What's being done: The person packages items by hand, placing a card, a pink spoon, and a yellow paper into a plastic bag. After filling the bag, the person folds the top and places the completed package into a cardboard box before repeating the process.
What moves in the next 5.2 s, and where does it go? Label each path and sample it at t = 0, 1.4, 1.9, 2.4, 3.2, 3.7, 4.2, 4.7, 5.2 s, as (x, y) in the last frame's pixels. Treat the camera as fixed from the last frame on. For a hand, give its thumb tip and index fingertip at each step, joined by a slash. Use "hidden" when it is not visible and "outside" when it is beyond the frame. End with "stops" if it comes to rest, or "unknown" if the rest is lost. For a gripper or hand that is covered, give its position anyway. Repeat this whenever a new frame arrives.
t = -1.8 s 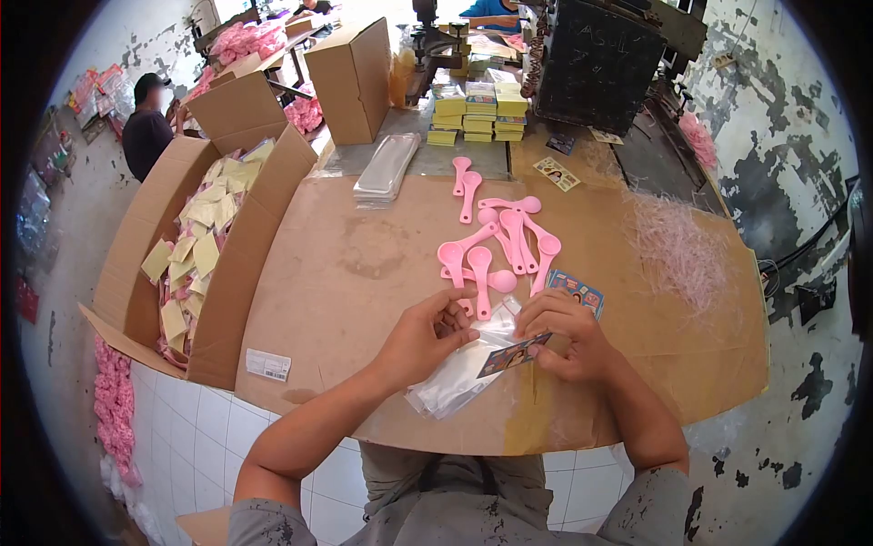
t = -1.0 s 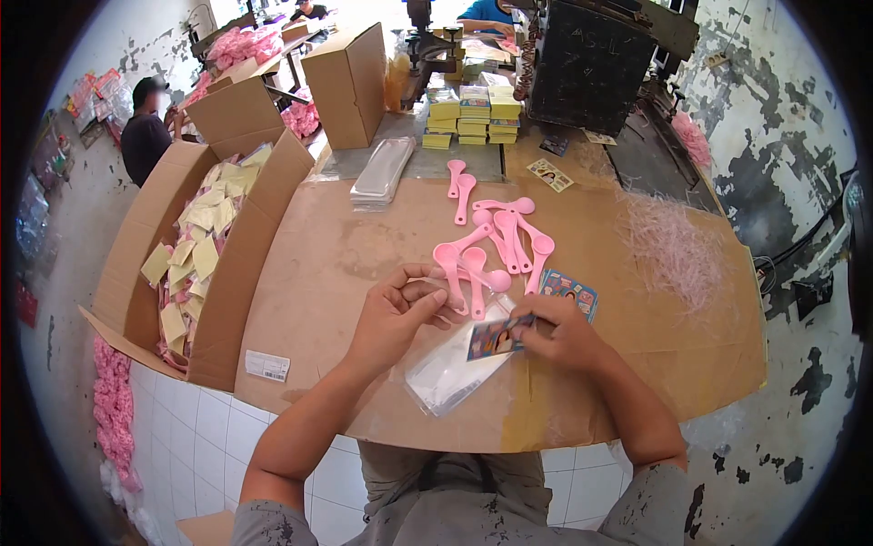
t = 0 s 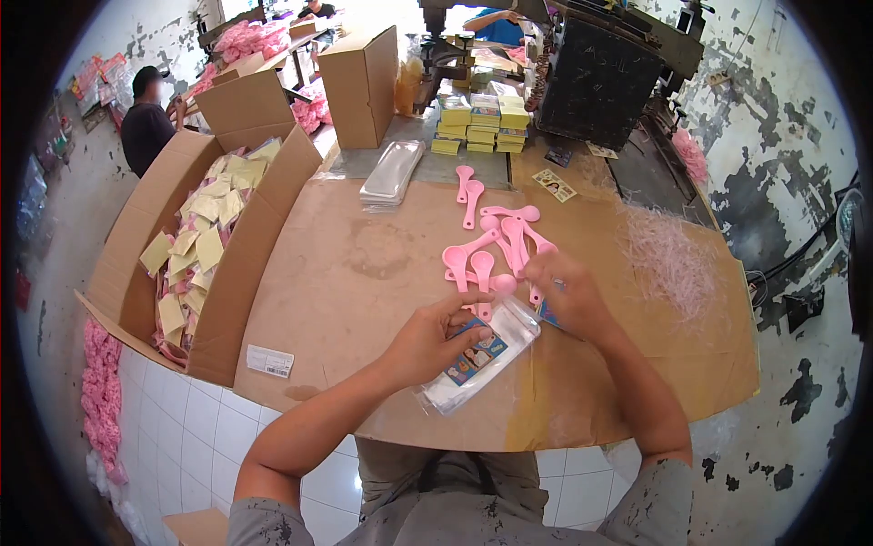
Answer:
blue picture card with yellow back: (473, 351) (474, 353) (465, 368) (490, 350) (478, 372) (481, 357) (485, 343) (488, 341) (491, 335)
clear plastic bag: (480, 347) (474, 350) (465, 364) (485, 345) (478, 364) (480, 352) (485, 343) (488, 341) (491, 337)
pink plastic spoon: (536, 239) (496, 295) (464, 368) (479, 363) (468, 382) (473, 367) (480, 357) (482, 354) (486, 346)
left hand: (485, 334)/(491, 301) (482, 318)/(490, 301) (479, 320)/(492, 294) (483, 332)/(495, 293) (483, 333)/(487, 289) (477, 319)/(481, 285) (478, 319)/(487, 302) (476, 312)/(484, 300) (471, 315)/(479, 304)
right hand: (531, 279)/(529, 276) (504, 292)/(511, 243) (513, 320)/(505, 311) (503, 311)/(499, 294) (512, 275)/(514, 258) (702, 270)/(704, 251) (687, 234)/(688, 232) (626, 262)/(625, 246) (511, 313)/(503, 302)

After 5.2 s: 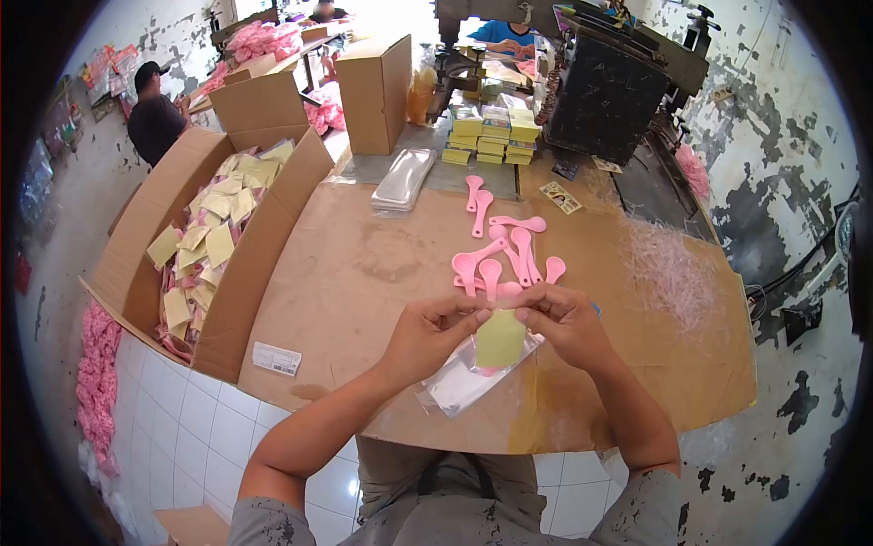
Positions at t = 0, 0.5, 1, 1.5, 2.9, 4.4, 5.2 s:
blue picture card with yellow back: (499, 339) (507, 347) (507, 342) (486, 296) hidden hidden hidden
clear plastic bag: (499, 340) (507, 349) (507, 345) (486, 300) hidden hidden hidden
pink plastic spoon: (495, 348) (502, 357) (503, 353) (487, 313) hidden hidden hidden
blue picture card with yellow back: (570, 320) (570, 320) (570, 320) (570, 320) (541, 313) (471, 337) (473, 335)
clear plastic bag: hidden hidden (480, 376) (480, 376) (498, 353) (471, 335) (482, 331)
pink plastic spoon: (491, 281) (491, 281) (491, 281) (491, 281) (491, 281) (530, 270) (519, 302)
left hand: (481, 318)/(489, 308) (482, 329)/(492, 314) (483, 321)/(491, 309) (460, 304)/(461, 282) (492, 328)/(487, 294) (477, 310)/(476, 278) (474, 306)/(472, 276)
right hand: (519, 318)/(512, 307) (538, 321)/(526, 313) (528, 327)/(520, 305) (550, 304)/(541, 283) (550, 313)/(545, 290) (521, 281)/(515, 259) (515, 308)/(509, 281)

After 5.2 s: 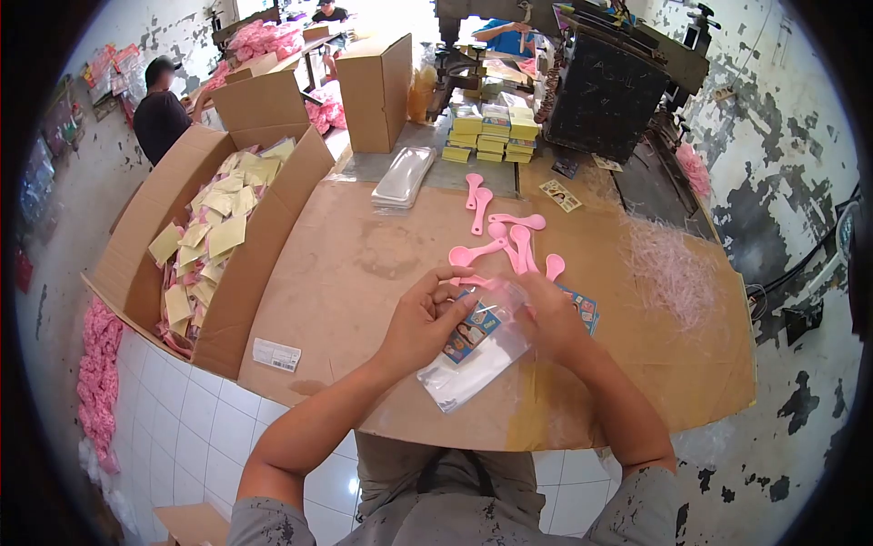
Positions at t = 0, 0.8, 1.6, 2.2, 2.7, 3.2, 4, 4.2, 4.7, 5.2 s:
blue picture card with yellow back: (471, 330) (480, 353) (473, 355) (476, 354) (478, 336) (497, 357) (482, 351) (482, 347) (490, 337) (493, 337)
clear plastic bag: (477, 325) (481, 350) (476, 351) (477, 349) (478, 336) (493, 352) (481, 347) (480, 342) (490, 337) (493, 336)
pink plastic spoon: (517, 299) (524, 295) (535, 283) (483, 332) (483, 333) (492, 365) (478, 360) (479, 356) (486, 346) (489, 346)
left hand: (472, 302)/(470, 272) (489, 316)/(497, 301) (488, 319)/(494, 298) (485, 311)/(497, 307) (485, 323)/(493, 287) (491, 324)/(505, 295) (483, 319)/(492, 287) (477, 312)/(487, 281) (482, 309)/(490, 292) (478, 309)/(490, 296)
right hand: (513, 305)/(507, 278) (538, 288)/(547, 242) (550, 276)/(563, 239) (517, 306)/(516, 273) (524, 318)/(521, 306) (522, 301)/(523, 282) (653, 303)/(653, 309) (694, 292)/(691, 274) (584, 302)/(579, 274) (518, 307)/(510, 299)

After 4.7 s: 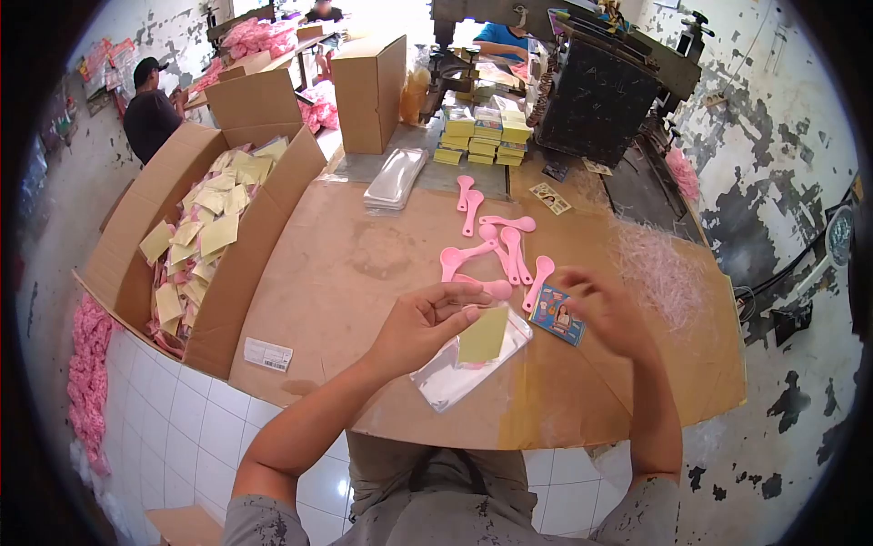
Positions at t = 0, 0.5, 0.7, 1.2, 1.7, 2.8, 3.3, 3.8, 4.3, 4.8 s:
left hand: (475, 309)/(482, 292) (471, 308)/(482, 296) (466, 319)/(482, 302) (472, 319)/(484, 308) (468, 310)/(482, 294) (368, 224)/(362, 200) (247, 228)/(222, 205) (264, 193)/(246, 175) (252, 228)/(233, 207) (228, 205)/(211, 192)
right hand: (574, 302)/(570, 275) (509, 307)/(501, 299) (516, 307)/(508, 303) (515, 315)/(508, 307) (510, 319)/(504, 298) (569, 314)/(571, 294) (569, 313)/(571, 292) (560, 308)/(566, 288) stops

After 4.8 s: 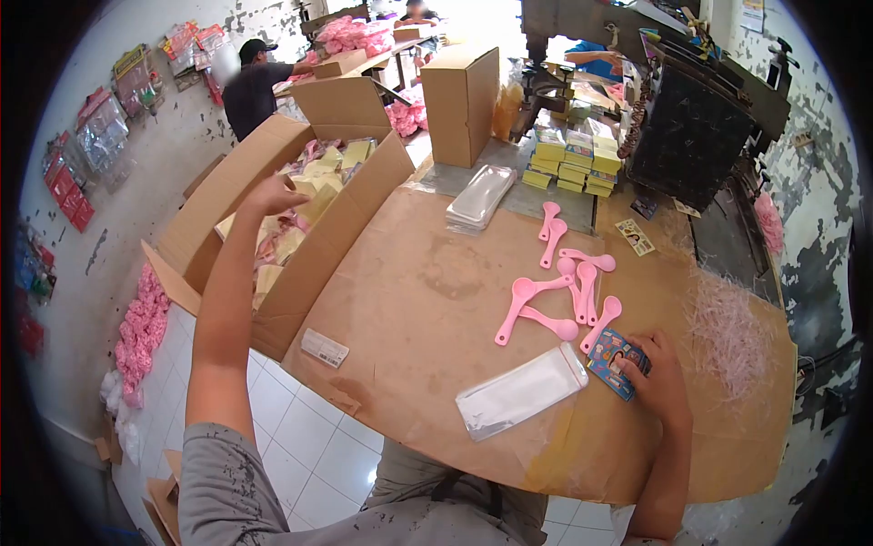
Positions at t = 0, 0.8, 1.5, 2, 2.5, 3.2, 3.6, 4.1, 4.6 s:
blue picture card with yellow back: (617, 363) (617, 363) (617, 363) (617, 363) (617, 363) (618, 358) (621, 353) (598, 372) (597, 363)
left hand: (308, 200)/(294, 185) (292, 155)/(276, 145) (347, 206)/(338, 203) (362, 163)/(353, 154) (366, 169)/(357, 160) (538, 370)/(528, 350) (533, 357)/(533, 347) (536, 341)/(534, 337) (544, 367)/(554, 337)
right hand: (623, 363)/(632, 344) (624, 363)/(633, 342) (618, 360)/(627, 338) (618, 358)/(627, 337) (620, 362)/(630, 338) (630, 349)/(637, 334) (632, 347)/(636, 333) (604, 367)/(599, 351) (605, 365)/(608, 344)

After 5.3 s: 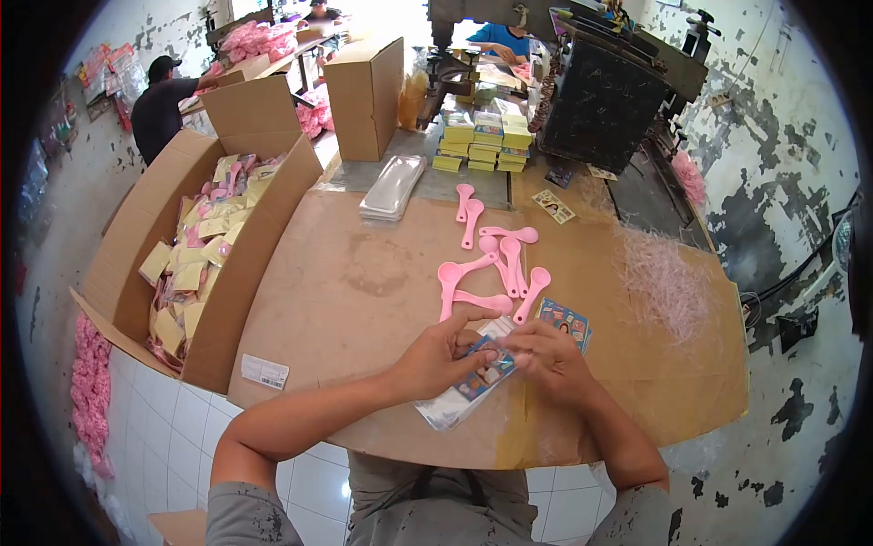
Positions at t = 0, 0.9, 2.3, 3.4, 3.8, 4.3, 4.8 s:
blue picture card with yellow back: (483, 371) (465, 351) (470, 385) (476, 367) (478, 366) (472, 373) (469, 378)
clear plastic bag: (477, 371) (473, 351) (468, 382) (476, 365) (481, 363) (472, 371) (474, 373)
pink plastic spoon: (447, 289) (531, 288) (465, 381) (467, 378) (472, 376) (464, 384) (459, 391)
left hand: (490, 359)/(496, 318) (478, 335)/(485, 293) (482, 358)/(500, 307) (479, 342)/(492, 309) (481, 339)/(494, 311) (476, 344)/(486, 305) (478, 350)/(488, 303)
right hand: (516, 357)/(509, 341) (537, 274)/(549, 240) (512, 352)/(506, 341) unknown

